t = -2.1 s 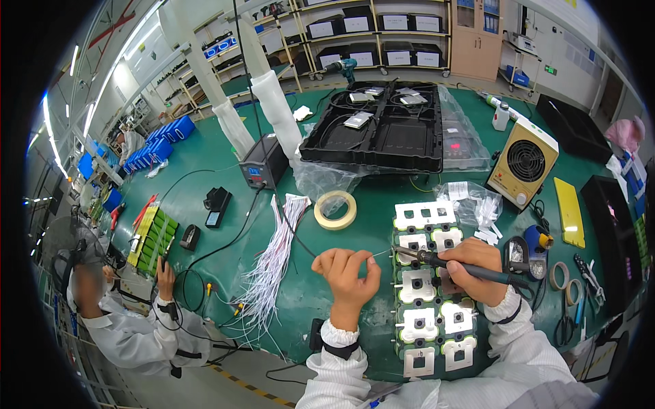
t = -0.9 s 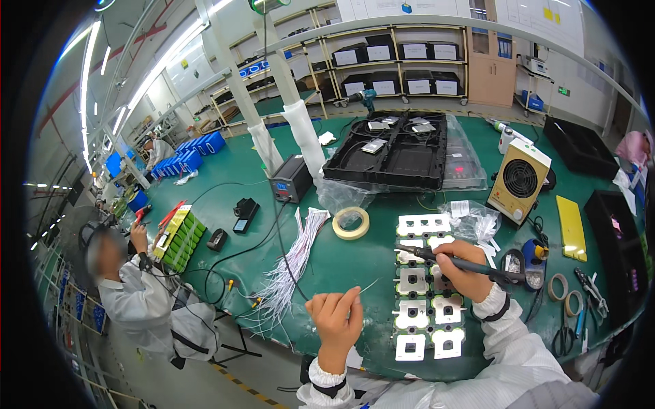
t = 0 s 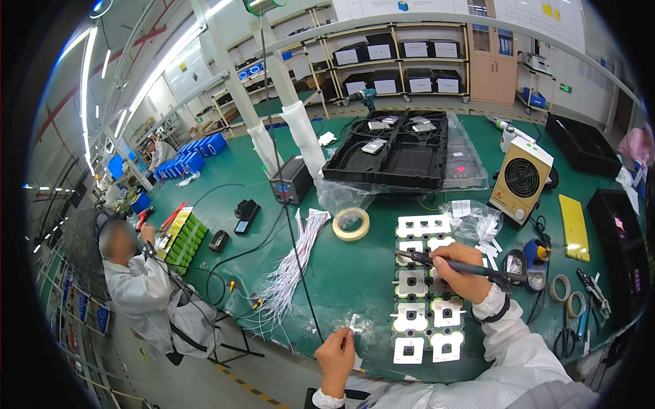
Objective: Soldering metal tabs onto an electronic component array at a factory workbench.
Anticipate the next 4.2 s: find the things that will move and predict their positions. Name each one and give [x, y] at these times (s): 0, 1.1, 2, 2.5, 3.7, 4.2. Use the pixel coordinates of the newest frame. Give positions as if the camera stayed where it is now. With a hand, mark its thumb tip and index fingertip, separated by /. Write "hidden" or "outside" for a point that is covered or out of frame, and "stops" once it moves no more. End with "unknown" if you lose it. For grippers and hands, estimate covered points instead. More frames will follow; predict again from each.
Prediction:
soldering iron: hidden [457, 265] [459, 271] [458, 291] stops
solder wire in black sleeve: [304, 281] [330, 228] [317, 250] [328, 254] [335, 251] [268, 283]
left hand: [349, 333]/[348, 332] [370, 264]/[370, 264] [359, 290]/[359, 288] [372, 294]/[371, 293] [380, 291]/[378, 290] [354, 311]/[353, 309]

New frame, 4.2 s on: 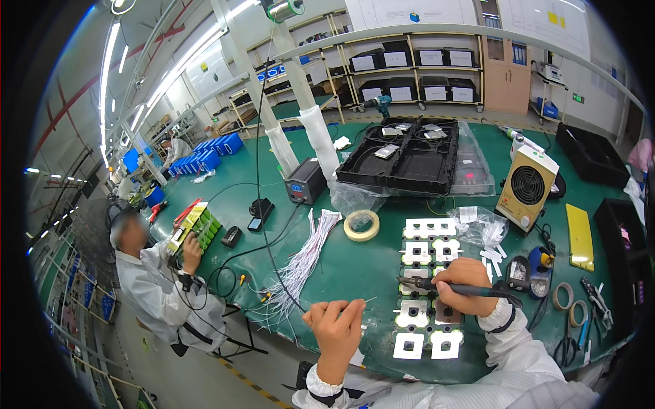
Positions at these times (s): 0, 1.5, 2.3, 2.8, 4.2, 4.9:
soldering iron: [458, 289] [460, 320] [459, 321] [460, 320] [546, 310] [559, 279]
solder wire in black sleeve: [278, 274] [305, 288] [300, 286] hidden [323, 269] [322, 268]
left hand: [359, 306]/[358, 303] [376, 321]/[376, 318] [378, 320]/[379, 317] unknown
right hand: [440, 286]/[439, 283] [443, 320]/[441, 315] [443, 320]/[440, 315] [445, 319]/[443, 314] [539, 289]/[541, 284] [554, 267]/[553, 266]

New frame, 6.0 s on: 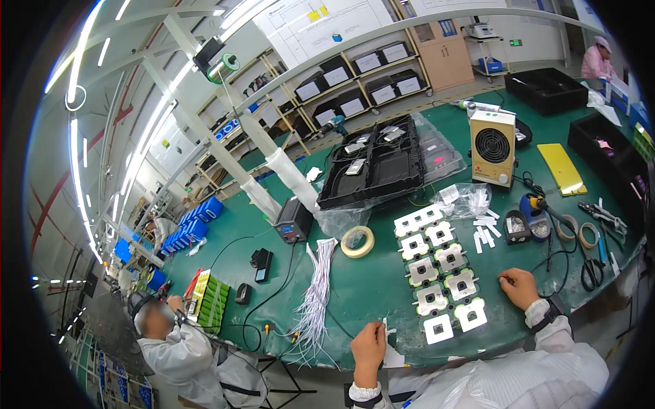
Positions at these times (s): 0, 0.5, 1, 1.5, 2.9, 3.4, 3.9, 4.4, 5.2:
soldering iron: [551, 212] [551, 212] [551, 212] [550, 213] [518, 356] stops
solder wire in black sleeve: [331, 315] [325, 307] [322, 313] [320, 304] [380, 294] [382, 295] [384, 294] [385, 293] [371, 298]
left hand: [383, 327]/[380, 328] [368, 326]/[367, 327] [360, 326]/[356, 322] [354, 324]/[348, 321] [447, 341]/[450, 337] [449, 339]/[453, 336] [453, 337]/[456, 334] [454, 336]/[458, 333] [448, 336]/[454, 332]
right hand: [503, 281]/[502, 278] [503, 278]/[504, 275] [525, 254]/[524, 244] [541, 213]/[543, 205] [508, 355]/[507, 347] stops

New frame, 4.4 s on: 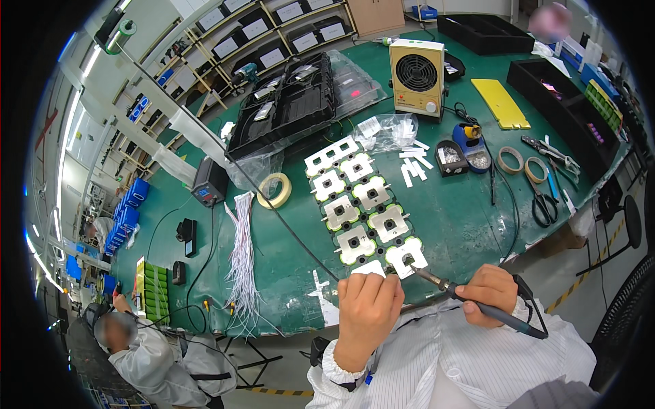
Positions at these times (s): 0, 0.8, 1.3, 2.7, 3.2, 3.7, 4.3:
soldering iron: [475, 303] [474, 302] [474, 302] [449, 315] stops
solder wire in black sleeve: [301, 244] [284, 253] [283, 255] [250, 295] [257, 290] [259, 288] [263, 286]
left hand: [393, 285]/[395, 281] [385, 286]/[390, 281] [375, 291]/[376, 285] [347, 309]/[346, 309] [355, 307]/[355, 307] [357, 306]/[358, 305] [361, 302]/[361, 301]
right hand: [462, 303]/[460, 292] [462, 303]/[460, 292] [462, 302]/[459, 291] [437, 316]/[431, 304] stops

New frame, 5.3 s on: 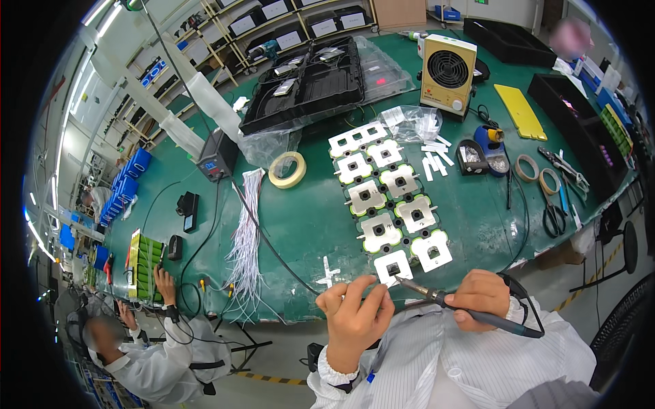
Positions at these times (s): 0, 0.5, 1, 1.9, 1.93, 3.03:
soldering iron: [467, 311] [466, 310] [508, 234] [507, 144] stops
solder wire in black sleeve: [283, 262] [260, 275] [262, 241] [243, 189] [243, 184] hidden
left hand: [378, 296]/[382, 292] [355, 304]/[358, 298] [314, 288]/[312, 287] [271, 225]/[269, 230] [275, 220]/[273, 224] [289, 219]/[290, 224]
right hand: [454, 311]/[449, 300] [452, 314]/[449, 299] [493, 231]/[495, 214] [472, 196]/[481, 175] [470, 200]/[477, 178] [460, 210]/[456, 200]

